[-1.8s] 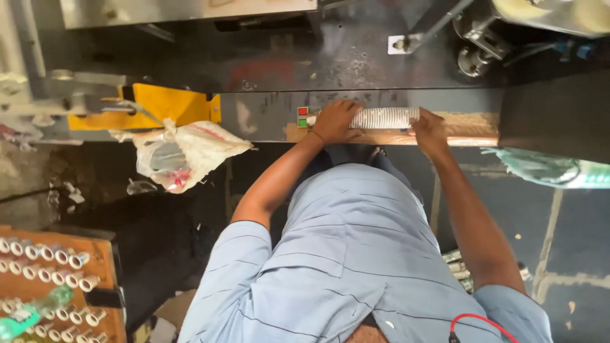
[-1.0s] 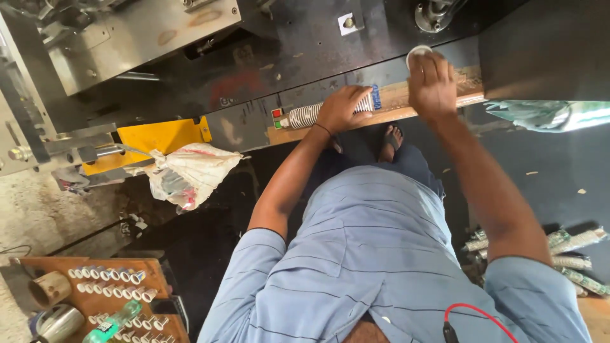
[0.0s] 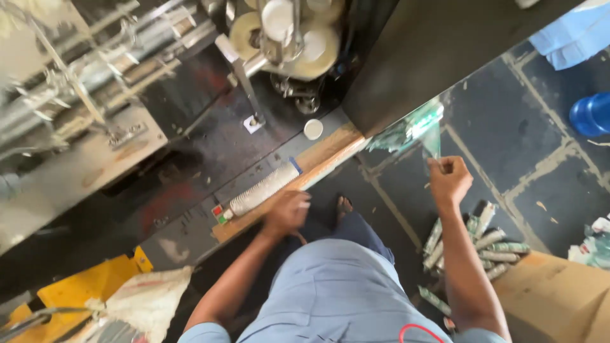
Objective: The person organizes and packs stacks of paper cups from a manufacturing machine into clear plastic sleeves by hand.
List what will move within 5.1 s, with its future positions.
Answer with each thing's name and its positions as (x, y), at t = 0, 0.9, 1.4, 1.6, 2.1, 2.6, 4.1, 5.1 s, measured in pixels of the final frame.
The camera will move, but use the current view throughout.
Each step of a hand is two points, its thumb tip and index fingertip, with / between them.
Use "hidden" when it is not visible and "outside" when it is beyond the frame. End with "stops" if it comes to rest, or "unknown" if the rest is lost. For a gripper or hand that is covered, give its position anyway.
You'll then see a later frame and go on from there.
long stack of paper cups: (264, 189) (264, 189) (264, 189) (264, 189) (264, 189) (237, 202) (286, 159) hidden
clear plastic sleeve with green print: (433, 143) (360, 182) (323, 180) (297, 205) (232, 238) hidden (280, 180) (269, 215)
left hand: (306, 204)/(306, 198) (354, 183)/(354, 177) (304, 168)/(307, 160) (277, 182)/(283, 174) (224, 229)/(232, 220) (217, 227)/(208, 215) (269, 192)/(273, 163) (263, 228)/(261, 223)
right hand: (431, 160)/(440, 164) (364, 176)/(363, 169) (321, 157)/(316, 159) (290, 165)/(288, 175) (215, 228)/(213, 217) (273, 190)/(257, 176) (314, 96)/(321, 105) (288, 215)/(293, 217)

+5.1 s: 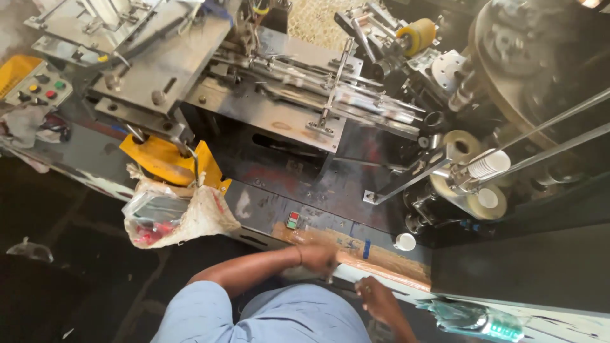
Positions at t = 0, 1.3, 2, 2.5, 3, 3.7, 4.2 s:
long stack of paper cups: hidden (355, 274) (379, 279) (372, 273) hidden hidden hidden
clear plastic sleeve with green print: (345, 273) (359, 270) (381, 279) (375, 274) hidden hidden hidden
left hand: (332, 275)/(331, 270) (361, 250)/(362, 245) (354, 252)/(359, 250) (348, 254)/(348, 256) (311, 246)/(309, 225) (288, 225)/(283, 218) (272, 221)/(268, 216)
right hand: (359, 292)/(356, 296) (367, 250)/(364, 259) (356, 259)/(361, 259) (350, 267)/(362, 251) outside/(380, 342) (385, 279)/(388, 281) (367, 259)/(372, 265)

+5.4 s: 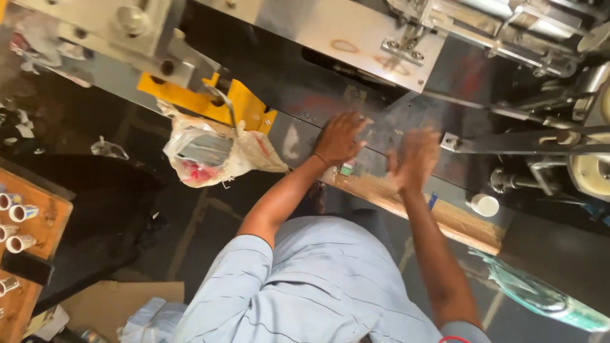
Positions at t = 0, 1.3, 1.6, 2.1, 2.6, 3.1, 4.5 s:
left hand: (364, 144)/(364, 119) (350, 132)/(352, 112) (351, 132)/(353, 113) (351, 131)/(353, 111) (349, 130)/(352, 110) (349, 133)/(352, 114) (354, 126)/(357, 106)
right hand: (391, 150)/(418, 130) (402, 108)/(416, 113) (420, 115)/(424, 118) (408, 112)/(423, 117) (405, 113)/(420, 118) (408, 120)/(421, 126) (415, 175)/(418, 176)

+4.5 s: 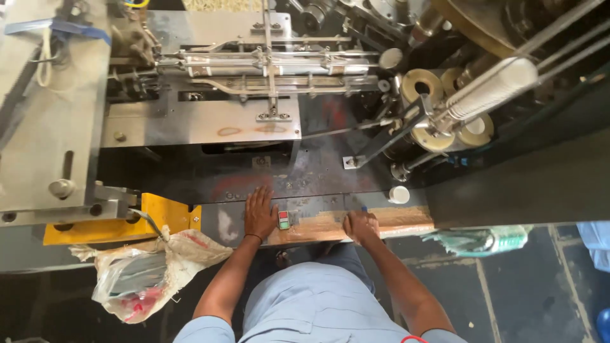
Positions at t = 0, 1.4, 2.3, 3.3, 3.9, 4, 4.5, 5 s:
short stack of paper cups: (398, 195) (398, 195) (398, 195) (398, 195) (381, 201) (374, 223) (356, 226) (389, 207)
long stack of paper cups: (491, 91) (491, 91) (491, 91) (491, 91) (491, 91) (491, 91) (513, 68) (453, 144)
left hand: (276, 206)/(270, 190) (298, 242)/(322, 199) (352, 199)/(364, 195) (326, 204)/(331, 181) (363, 228)/(364, 195) (379, 230)/(382, 205) (371, 233)/(359, 205) (402, 224)/(388, 177)
right hand: (345, 219)/(349, 219) (323, 265)/(329, 207) (342, 219)/(319, 213) (344, 221)/(350, 210) (373, 207)/(385, 188) (386, 216)/(386, 200) (481, 100)/(513, 66) unknown

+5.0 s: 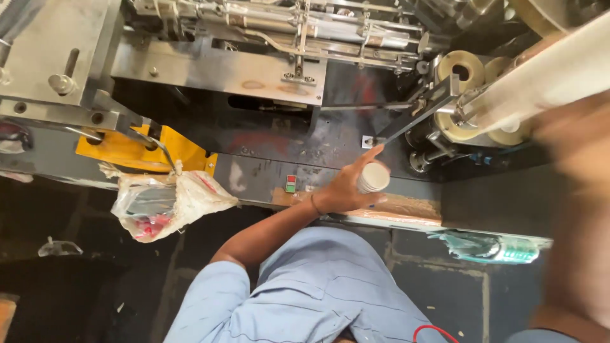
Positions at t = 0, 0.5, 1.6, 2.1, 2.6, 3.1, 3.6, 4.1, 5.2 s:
long stack of paper cups: (473, 126) (404, 183) (334, 182) (347, 184) (355, 184) (344, 183) (351, 183) (345, 204) (345, 204)
short stack of paper cups: hidden hidden (515, 85) (577, 60) (435, 173) (381, 194) hidden hidden hidden
clear plastic sleeve with green print: hidden hidden hidden hidden hidden hidden hidden (484, 313) (430, 268)
left hand: (382, 199)/(380, 146) (369, 203)/(377, 169) (355, 198)/(367, 178) (351, 196)/(356, 170) (352, 191)/(356, 167) (383, 206)/(397, 184) (389, 207)/(405, 188) (466, 285)/(473, 282) (424, 259)/(423, 255)

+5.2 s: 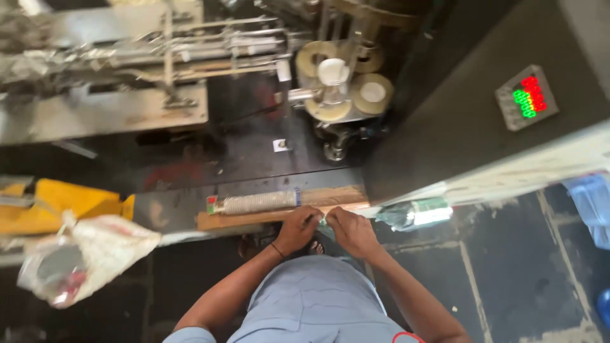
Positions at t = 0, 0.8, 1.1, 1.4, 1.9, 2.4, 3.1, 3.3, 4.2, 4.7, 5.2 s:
long stack of paper cups: (257, 202) (257, 202) (266, 196) (269, 197) (275, 177) (279, 177) (282, 179) (279, 133) (195, 202) (161, 230) (248, 210)
clear plastic sleeve with green print: (323, 224) (255, 212) (244, 222) (247, 204) (253, 172) (261, 189) (271, 203) (258, 131) (204, 215) (191, 220) (204, 218)
left hand: (317, 218)/(319, 215) (254, 174)/(252, 164) (241, 194)/(239, 197) (228, 202)/(226, 190) (258, 176)/(253, 155) (259, 152)/(262, 154) (256, 169)/(258, 155) (246, 179)/(242, 149) (191, 224)/(199, 219) (176, 224)/(176, 223) (154, 173)/(159, 170)
right hand: (330, 220)/(331, 218) (256, 220)/(256, 218) (256, 189)/(260, 172) (285, 201)/(285, 183) (257, 180)/(261, 154) (281, 165)/(279, 166) (289, 127)/(291, 128) (281, 69)/(282, 65) (211, 220)/(224, 221) (201, 224)/(212, 220) (195, 159)/(204, 174)

